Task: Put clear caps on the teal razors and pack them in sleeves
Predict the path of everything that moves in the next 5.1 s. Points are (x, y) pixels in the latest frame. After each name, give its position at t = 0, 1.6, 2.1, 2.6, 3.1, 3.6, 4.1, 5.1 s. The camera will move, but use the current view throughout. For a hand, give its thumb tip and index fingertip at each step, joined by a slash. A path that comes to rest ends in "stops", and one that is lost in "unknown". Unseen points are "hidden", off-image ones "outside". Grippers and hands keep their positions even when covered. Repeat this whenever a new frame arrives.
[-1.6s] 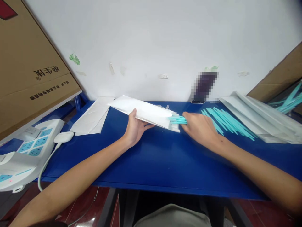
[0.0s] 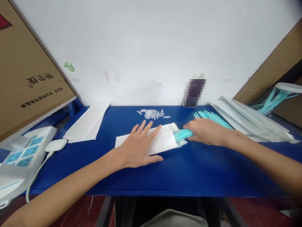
white padded sleeve: (153, 141) hidden (257, 117) (241, 114) stops
bunch of teal razors: (205, 117) (205, 117) (205, 117) (205, 117) (205, 117) (204, 123) (205, 121) (174, 135)
left hand: (164, 157)/(160, 126) (160, 126)/(162, 121) (166, 140)/(167, 133) (164, 141)/(170, 135) (149, 124)/(151, 125) (151, 127)/(154, 128) (151, 127)/(153, 128) (146, 127)/(147, 127)

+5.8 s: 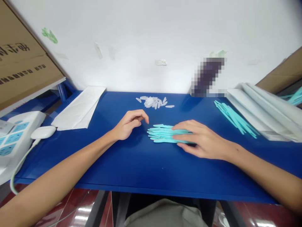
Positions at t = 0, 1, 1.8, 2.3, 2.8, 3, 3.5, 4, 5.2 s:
left hand: (140, 123)/(146, 125) (144, 121)/(145, 119) (146, 121)/(149, 116) (145, 117)/(146, 119) (146, 117)/(145, 124) (145, 115)/(146, 121) (150, 130)/(155, 127) (152, 132)/(156, 126) (155, 137)/(161, 124)
right hand: (180, 144)/(172, 141) (178, 143)/(170, 136) (177, 142)/(168, 133) (178, 145)/(170, 139) (177, 145)/(168, 137) (177, 145)/(168, 137) (177, 146)/(167, 140) (177, 142)/(167, 133) (176, 140)/(168, 128)

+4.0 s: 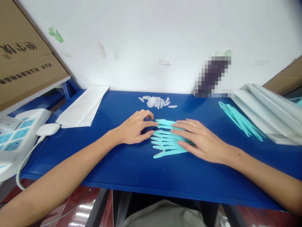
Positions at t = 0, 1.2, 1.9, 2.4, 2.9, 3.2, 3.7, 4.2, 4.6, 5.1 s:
left hand: (154, 132)/(159, 126) (158, 137)/(164, 124) (158, 135)/(163, 121) (166, 159)/(170, 124) (164, 152)/(168, 124) (163, 150)/(167, 124) (159, 136)/(166, 122) (158, 133)/(163, 121) (158, 133)/(164, 122) (158, 131)/(161, 120)
right hand: (179, 143)/(170, 133) (179, 141)/(170, 129) (180, 143)/(169, 129) (179, 145)/(170, 130) (178, 153)/(167, 136) (178, 151)/(167, 136) (178, 159)/(165, 149) (178, 155)/(166, 141) (177, 152)/(167, 137) (177, 147)/(170, 131)

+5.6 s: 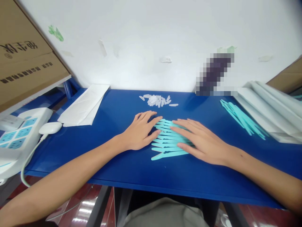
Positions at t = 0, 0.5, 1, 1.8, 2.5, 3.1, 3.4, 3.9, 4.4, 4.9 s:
teal razor: hidden (173, 154) (173, 154) (173, 154) (173, 160) (177, 168) (178, 163) hidden hidden hidden
teal razor: hidden hidden hidden hidden (175, 124) (175, 124) (175, 124) (176, 123) (176, 123) (186, 116)
clear razor cap: hidden hidden hidden (157, 115) (152, 124) (154, 122) (154, 119) (160, 120) (163, 120) (176, 114)
left hand: (160, 131)/(163, 119) (152, 120)/(155, 112) (163, 103)/(165, 96) (152, 116)/(156, 117) (149, 123)/(151, 124) (150, 122)/(150, 124) (148, 119)/(149, 120) (153, 122)/(153, 122) (158, 127)/(159, 127) (140, 115)/(140, 114)
right hand: (179, 145)/(170, 128) (182, 146)/(183, 148) (182, 149)/(186, 154) (184, 147)/(192, 155) (182, 159)/(181, 158) (184, 167)/(181, 168) (187, 155)/(185, 157) (192, 128)/(184, 123) (191, 130)/(182, 125) (192, 118)/(187, 116)

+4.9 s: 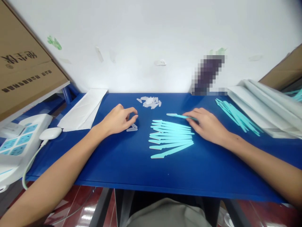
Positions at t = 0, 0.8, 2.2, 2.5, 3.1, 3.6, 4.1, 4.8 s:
teal razor: (172, 124) (172, 123) (172, 117) (172, 119) (175, 117) (180, 115) stops
clear razor cap: (134, 125) (135, 125) (150, 117) (154, 120) (161, 118) (167, 116) stops
clear razor cap: (132, 129) (132, 129) (132, 129) (132, 129) (132, 129) (132, 129) (133, 129) (148, 121)
left hand: (138, 117)/(137, 116) (134, 125)/(136, 125) (150, 120)/(148, 120) (152, 122)/(153, 122) (147, 114)/(149, 114) (136, 118)/(137, 117) (132, 131)/(131, 130) (149, 123)/(145, 123)
right hand: (189, 118)/(183, 116) (185, 126)/(181, 127) (189, 119)/(190, 121) (186, 121)/(188, 123) (190, 116)/(190, 119) (188, 121)/(183, 117) (186, 121)/(181, 120) (181, 125)/(179, 128)

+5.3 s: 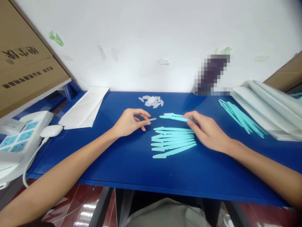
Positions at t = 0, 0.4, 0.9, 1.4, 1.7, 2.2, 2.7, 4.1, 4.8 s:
teal razor: (174, 129) (174, 129) (174, 129) (174, 129) (174, 129) (176, 128) (175, 129) (179, 119) (181, 120)
clear razor cap: (151, 120) (153, 121) (155, 122) (169, 120) stops
clear razor cap: hidden hidden hidden hidden hidden hidden (153, 115) (160, 117) (167, 120)
left hand: (153, 123)/(150, 119) (156, 126)/(153, 121) (157, 127)/(156, 123) (150, 117)/(152, 114) (144, 112)/(144, 113) (158, 106)/(158, 106) (151, 117)/(151, 117) (157, 117)/(155, 117) (154, 117)/(156, 107)
right hand: (188, 121)/(184, 120) (186, 124)/(180, 122) (184, 125)/(178, 123) (190, 119)/(186, 120) (190, 121)/(185, 117) (187, 132)/(178, 131) (189, 129)/(180, 129) (192, 123)/(183, 120) (192, 122)/(183, 120)

